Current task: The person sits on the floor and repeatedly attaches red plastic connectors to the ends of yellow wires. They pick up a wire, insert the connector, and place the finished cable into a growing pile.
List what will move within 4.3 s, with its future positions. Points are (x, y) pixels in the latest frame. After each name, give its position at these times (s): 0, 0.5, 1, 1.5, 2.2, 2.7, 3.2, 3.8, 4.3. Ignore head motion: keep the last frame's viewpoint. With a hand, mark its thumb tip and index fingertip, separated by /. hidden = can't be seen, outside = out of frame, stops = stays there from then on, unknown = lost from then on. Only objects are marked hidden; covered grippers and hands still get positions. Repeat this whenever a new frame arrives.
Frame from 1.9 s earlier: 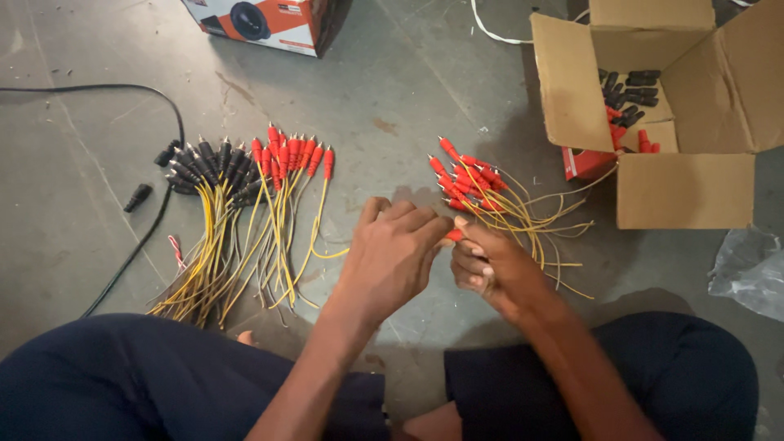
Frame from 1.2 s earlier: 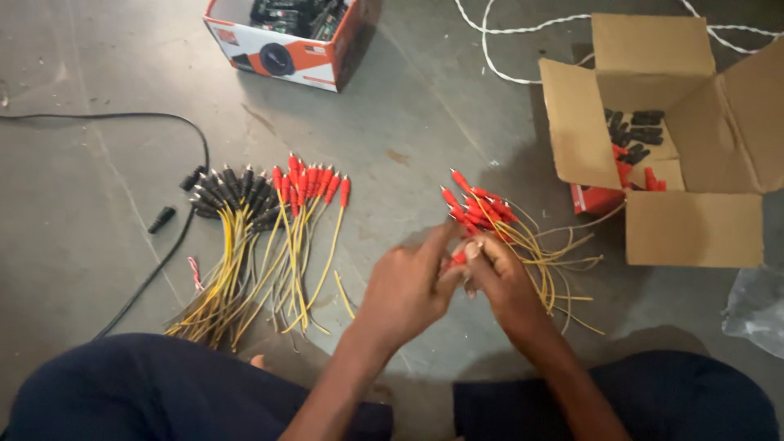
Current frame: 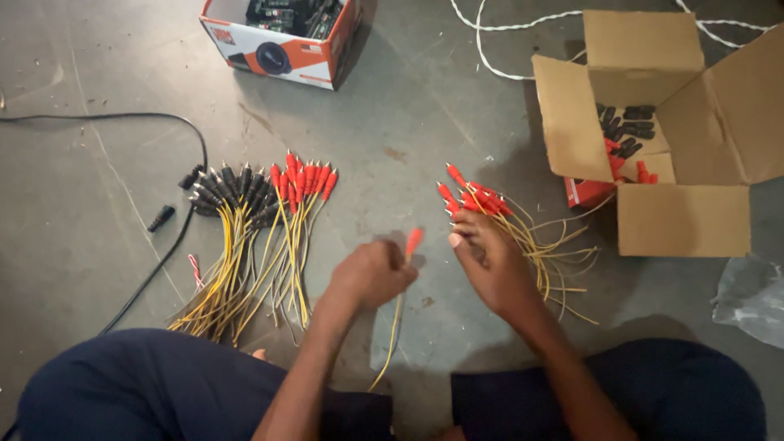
yellow wire with red connector: (413, 243) (416, 258) (424, 254) (428, 248) (429, 247) (425, 248) (421, 245) (443, 253) (438, 245)
left hand: (411, 270)/(398, 271) (402, 279)/(392, 273) (403, 279)/(394, 270) (406, 276)/(395, 268) (406, 279)/(395, 270) (403, 276)/(391, 268) (402, 270)/(391, 260) (415, 270)/(404, 261) (432, 257)/(430, 240)
right hand: (456, 242)/(459, 220) (621, 209)/(615, 174) (656, 225)/(651, 202) (596, 232)/(593, 214) (557, 249)/(550, 236) (567, 259)/(557, 246) (617, 239)/(593, 225) (448, 230)/(445, 253) (455, 227)/(450, 260)

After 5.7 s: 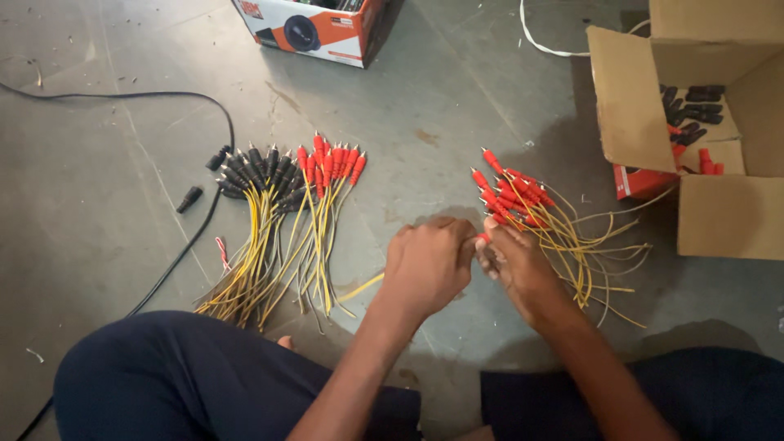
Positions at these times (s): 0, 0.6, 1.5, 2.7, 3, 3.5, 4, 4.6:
yellow wire with red connector: (480, 239) (481, 245) (481, 246) (481, 242) (469, 239) (482, 232) (459, 238) (455, 236)
left hand: (474, 243)/(466, 243) (469, 238)/(465, 265) (477, 228)/(484, 264) (480, 218)/(482, 254) (485, 240)/(475, 260) (483, 230)/(477, 245) (480, 232)/(476, 228) (479, 232)/(474, 231)
right hand: (492, 223)/(484, 244) (494, 228)/(478, 245) (496, 230)/(479, 248) (499, 221)/(488, 249) (502, 221)/(490, 248) (506, 215)/(499, 248) (507, 215)/(501, 249) (509, 215)/(508, 247)

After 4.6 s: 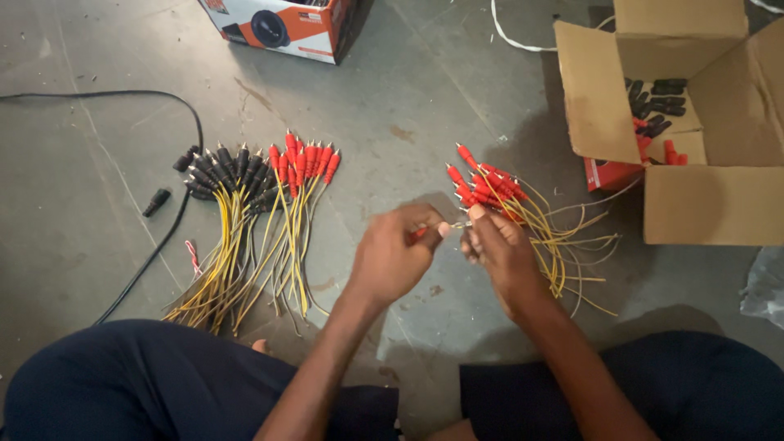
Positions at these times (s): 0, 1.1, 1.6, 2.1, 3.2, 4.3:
yellow wire with red connector: (424, 232) (457, 231) (453, 222) (453, 231) (458, 233) (462, 241)
left hand: (446, 227)/(442, 227) (444, 238)/(462, 222) (436, 235)/(458, 209) (427, 248)/(455, 232) (450, 243)/(455, 231) (452, 247)/(452, 239)
right hand: (478, 209)/(477, 241) (470, 209)/(487, 250) (468, 227)/(469, 216) (470, 228)/(470, 220) (476, 216)/(476, 247) (476, 233)/(478, 257)

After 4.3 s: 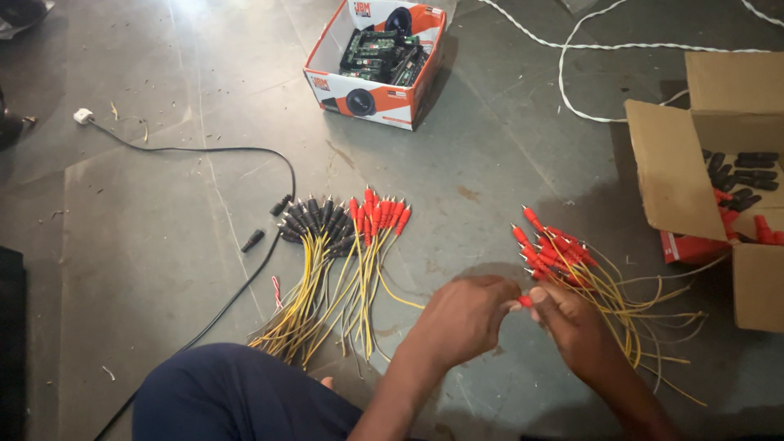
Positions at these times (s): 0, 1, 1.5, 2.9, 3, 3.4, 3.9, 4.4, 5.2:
yellow wire with red connector: (523, 301) (511, 285) (504, 299) (511, 312) (510, 315) (506, 312) (514, 303) (517, 299) (522, 294)
left hand: (514, 307)/(513, 299) (501, 293)/(508, 284) (495, 306)/(507, 305) (505, 322)/(509, 316) (501, 324)/(509, 320) (494, 320)/(491, 320) (516, 311)/(512, 302) (506, 301)/(517, 301) (518, 293)/(521, 305)
right hand: (537, 294)/(538, 319) (530, 288)/(522, 287) (524, 304)/(518, 294) (523, 313)/(528, 321) (520, 314)/(523, 321) (515, 306)/(525, 328) (533, 288)/(541, 323) (539, 298)/(524, 306) (554, 282)/(541, 313)

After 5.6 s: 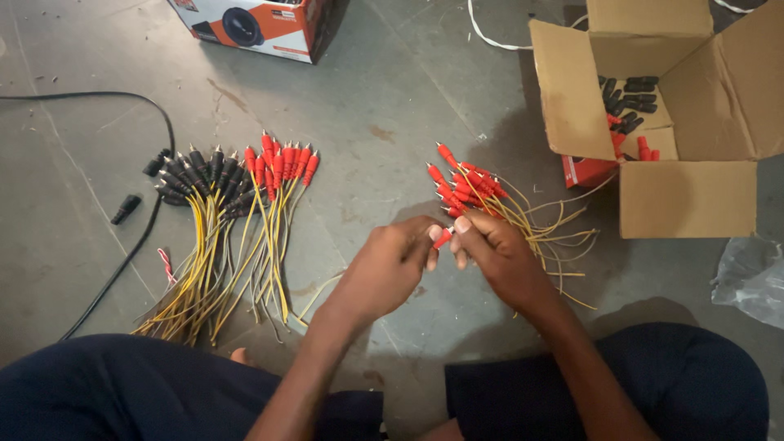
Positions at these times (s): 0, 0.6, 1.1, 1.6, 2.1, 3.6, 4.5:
yellow wire with red connector: (441, 239) (443, 248) (454, 233) (451, 236) (517, 202) hidden hidden
yellow wire with red connector: hidden hidden hidden hidden hidden (463, 275) (599, 351)
left hand: (436, 232)/(437, 251) (435, 258)/(437, 268) (439, 251)/(442, 238) (440, 254)/(441, 239) (441, 229)/(423, 192) (416, 303)/(410, 286) (599, 433)/(593, 404)
right hand: (461, 224)/(457, 248) (451, 234)/(463, 257) (468, 218)/(472, 249) (459, 221)/(462, 244) (537, 185)/(525, 198) (478, 245)/(457, 247) (630, 293)/(589, 299)

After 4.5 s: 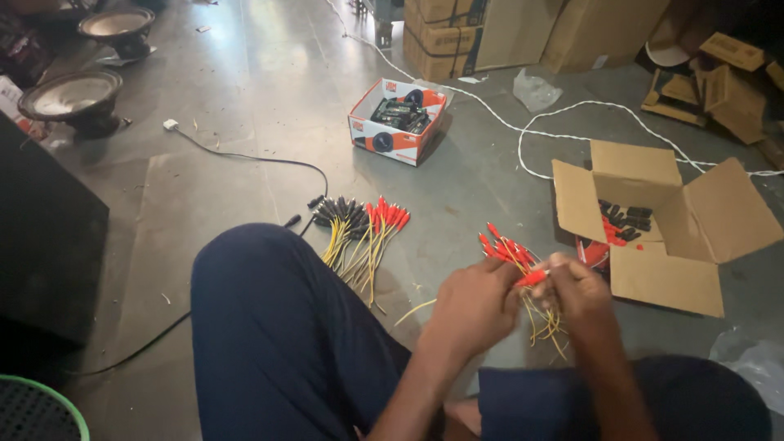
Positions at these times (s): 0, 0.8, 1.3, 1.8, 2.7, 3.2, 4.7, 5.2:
yellow wire with red connector: (530, 279) (545, 268) (498, 248) (474, 266) (471, 265) (458, 264) (443, 255) (441, 249)
left hand: (516, 291)/(515, 281) (533, 279)/(532, 269) (490, 252)/(487, 247) (463, 259)/(458, 257) (463, 256)/(460, 273) (455, 250)/(447, 278) (454, 250)/(453, 251) (450, 244)/(450, 244)
right hand: (555, 264)/(538, 275) (570, 258)/(551, 274) (514, 240)/(501, 260) (487, 262)/(478, 279) (482, 260)/(475, 275) (469, 257)/(464, 272) (474, 254)/(469, 263) (475, 251)/(469, 263)

